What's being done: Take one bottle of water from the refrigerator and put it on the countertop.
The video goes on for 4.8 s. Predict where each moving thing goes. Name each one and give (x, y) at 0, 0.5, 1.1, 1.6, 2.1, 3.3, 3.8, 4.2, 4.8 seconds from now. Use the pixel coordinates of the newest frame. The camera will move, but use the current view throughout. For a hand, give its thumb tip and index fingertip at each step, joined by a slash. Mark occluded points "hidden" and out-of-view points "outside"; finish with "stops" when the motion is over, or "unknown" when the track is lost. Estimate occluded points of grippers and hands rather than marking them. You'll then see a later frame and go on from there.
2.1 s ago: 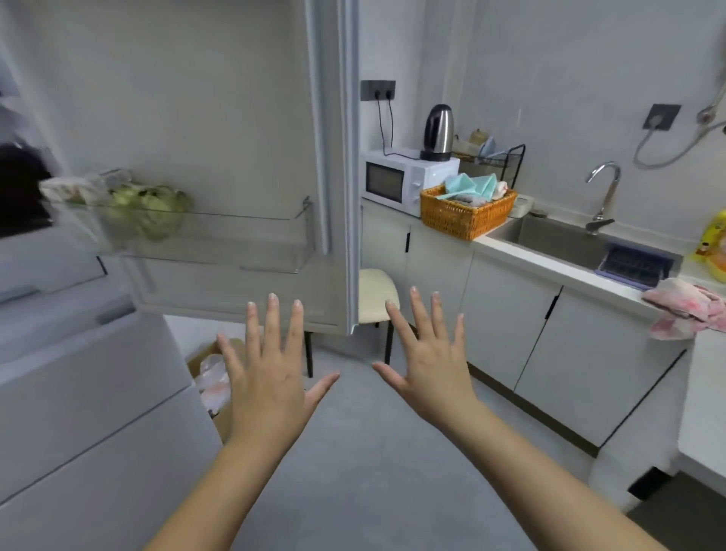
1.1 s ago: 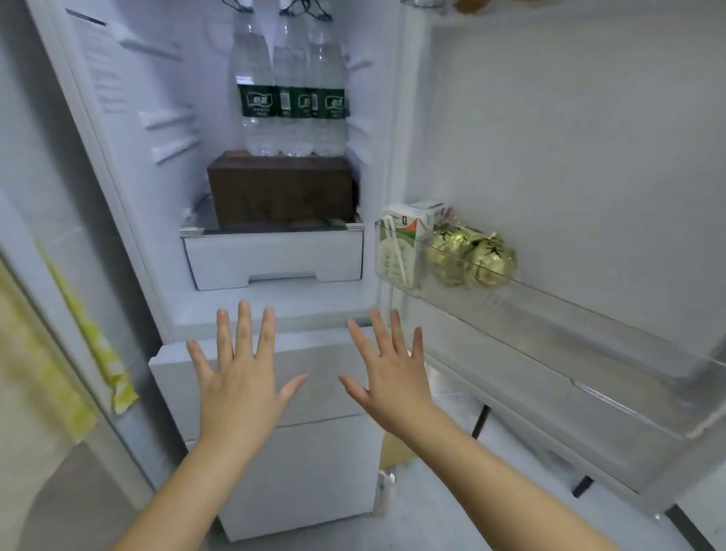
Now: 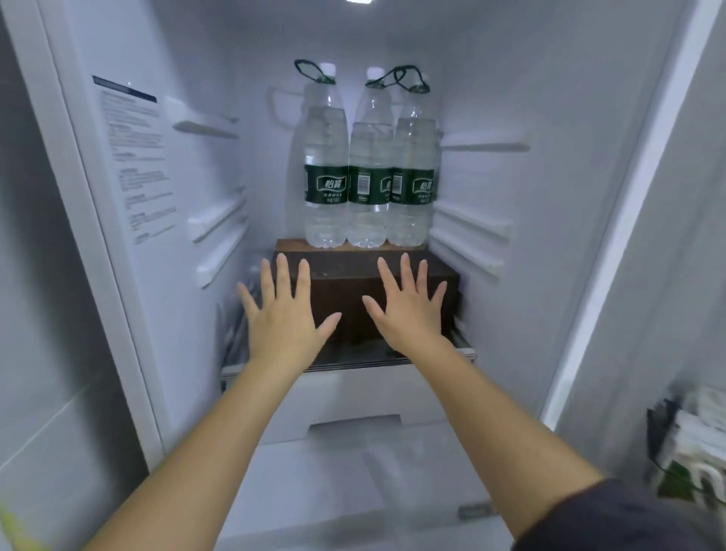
large water bottle with green label: (326, 168) (326, 168) (326, 168) (323, 169) (317, 174) (351, 170) (375, 181) (405, 173) (423, 213)
left hand: (338, 307)/(300, 256) (334, 269)/(302, 239) (348, 215)/(307, 195) (343, 220)/(311, 201) (337, 233)/(302, 212) (350, 246)/(314, 203) (354, 259)/(327, 205) (383, 262)/(368, 227) (346, 252)/(361, 245)
right hand: (367, 293)/(384, 256) (365, 255)/(374, 235) (364, 257)/(372, 239) (366, 257)/(374, 240) (362, 258)/(371, 240) (337, 102)/(368, 98) (402, 102)/(403, 103) (435, 64)/(434, 61) (519, 84)/(510, 87)

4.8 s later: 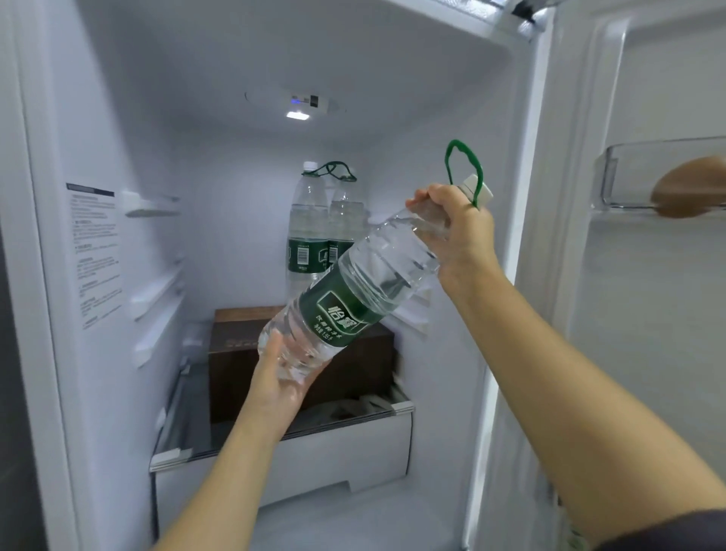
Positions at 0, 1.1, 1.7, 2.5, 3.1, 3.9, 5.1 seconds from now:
large water bottle with green label: (361, 286) (458, 470) outside outside hidden hidden hidden
left hand: (295, 323)/(306, 314) (296, 491)/(356, 471) outside outside unknown
right hand: (423, 194)/(417, 196) (575, 351)/(573, 358) (663, 540)/outside unknown

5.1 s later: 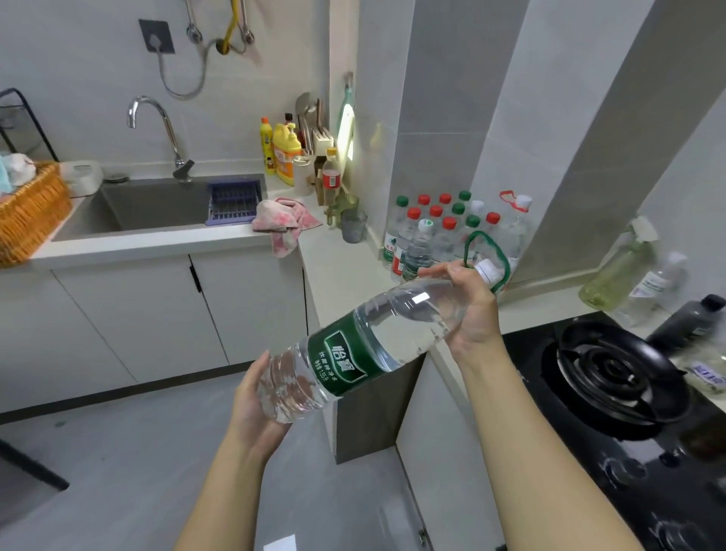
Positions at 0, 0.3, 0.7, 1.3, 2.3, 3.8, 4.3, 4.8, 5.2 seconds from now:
large water bottle with green label: (372, 343) (426, 308) (436, 284) (421, 264) (473, 247) (474, 260) stops
left hand: (276, 352)/(307, 356) (343, 326)/(366, 331) (384, 327)/(385, 322) (410, 324)/(398, 303) (466, 304)/(444, 292) (390, 245)/(408, 249) (390, 242)/(404, 243) (389, 240)/(400, 242) (393, 243)/(398, 249)
right hand: (442, 270)/(431, 274) (477, 250)/(467, 253) (458, 231)/(460, 230) (416, 227)/(421, 227) (472, 213)/(485, 201) (501, 265)/(504, 285) (504, 273)/(506, 288) (500, 271)/(506, 289) (498, 274)/(503, 292)

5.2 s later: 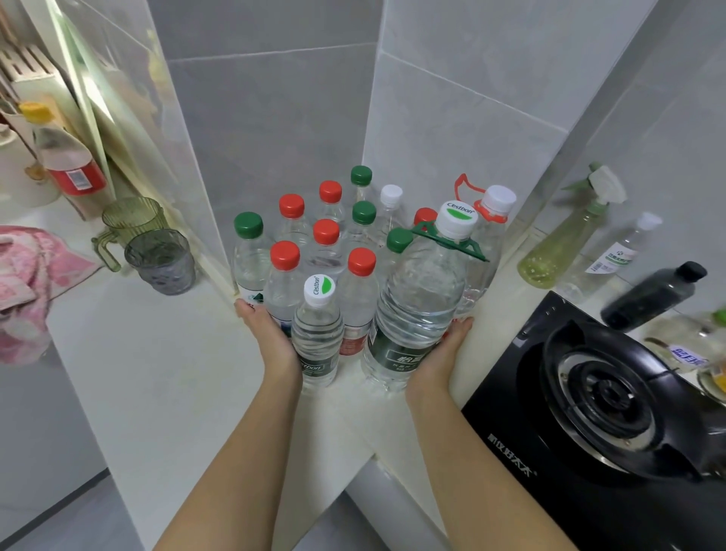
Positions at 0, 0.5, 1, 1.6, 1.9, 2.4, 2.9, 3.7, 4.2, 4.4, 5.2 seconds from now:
left hand: (256, 298)/(269, 291) (257, 337)/(240, 328) (290, 458)/(244, 414) unknown
right hand: (453, 315)/(447, 314) (452, 336)/(466, 326) (439, 431)/(438, 373) outside unknown

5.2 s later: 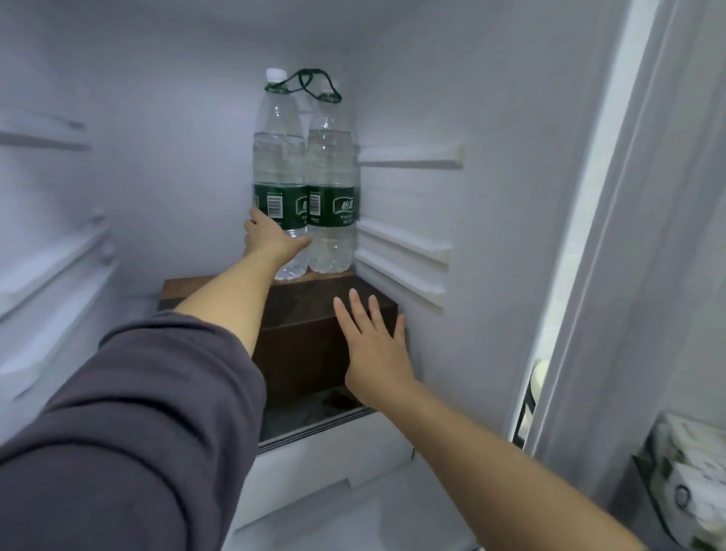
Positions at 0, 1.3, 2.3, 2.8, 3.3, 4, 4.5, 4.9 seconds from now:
large water bottle with green label: (280, 184) (267, 196) (281, 193) (309, 188) (328, 188) (333, 407) (321, 471) (326, 465)
left hand: (310, 237)/(256, 210) (299, 282)/(246, 257) (306, 289)/(252, 250) (313, 291)/(266, 248) (330, 305)/(281, 249) outside/(278, 450) outside/(277, 501) outside/(270, 512)
right hand: (357, 361)/(340, 291) (345, 343)/(337, 291) (235, 104)/(286, 98) (298, 64)/(309, 82) (337, 22)/(336, 42) (343, 296)/(350, 291) (323, 359)/(333, 355) (342, 363)/(337, 356)

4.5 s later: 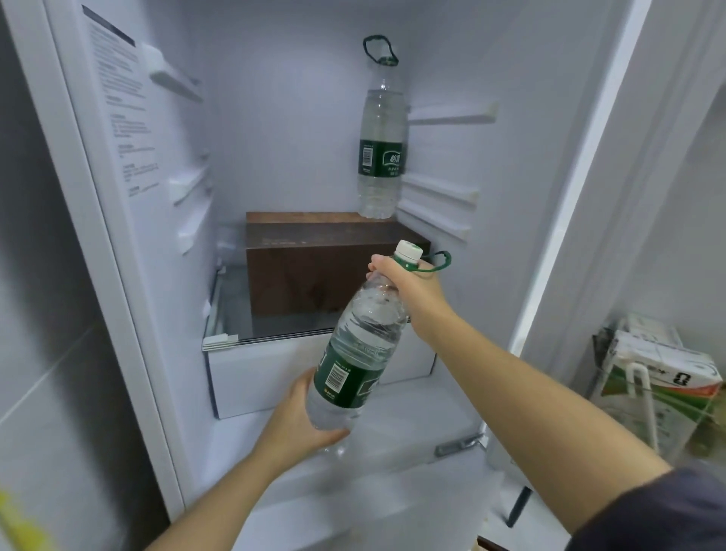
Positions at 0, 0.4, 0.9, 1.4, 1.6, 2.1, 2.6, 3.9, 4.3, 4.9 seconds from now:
large water bottle with green label: (361, 347) (364, 345) (379, 356) (390, 352) (385, 342) (420, 387) outside hidden hidden hidden
left hand: (353, 432)/(327, 367) (343, 436)/(320, 378) (335, 447)/(322, 391) (295, 385)/(306, 392) (287, 349)/(322, 355) (305, 385)/(328, 387) (454, 545)/outside outside unknown
right hand: (370, 261)/(376, 265) (383, 266)/(379, 265) (413, 280)/(408, 281) (445, 282)/(436, 282) (446, 267)/(436, 269) (514, 303)/(494, 302) outside unknown

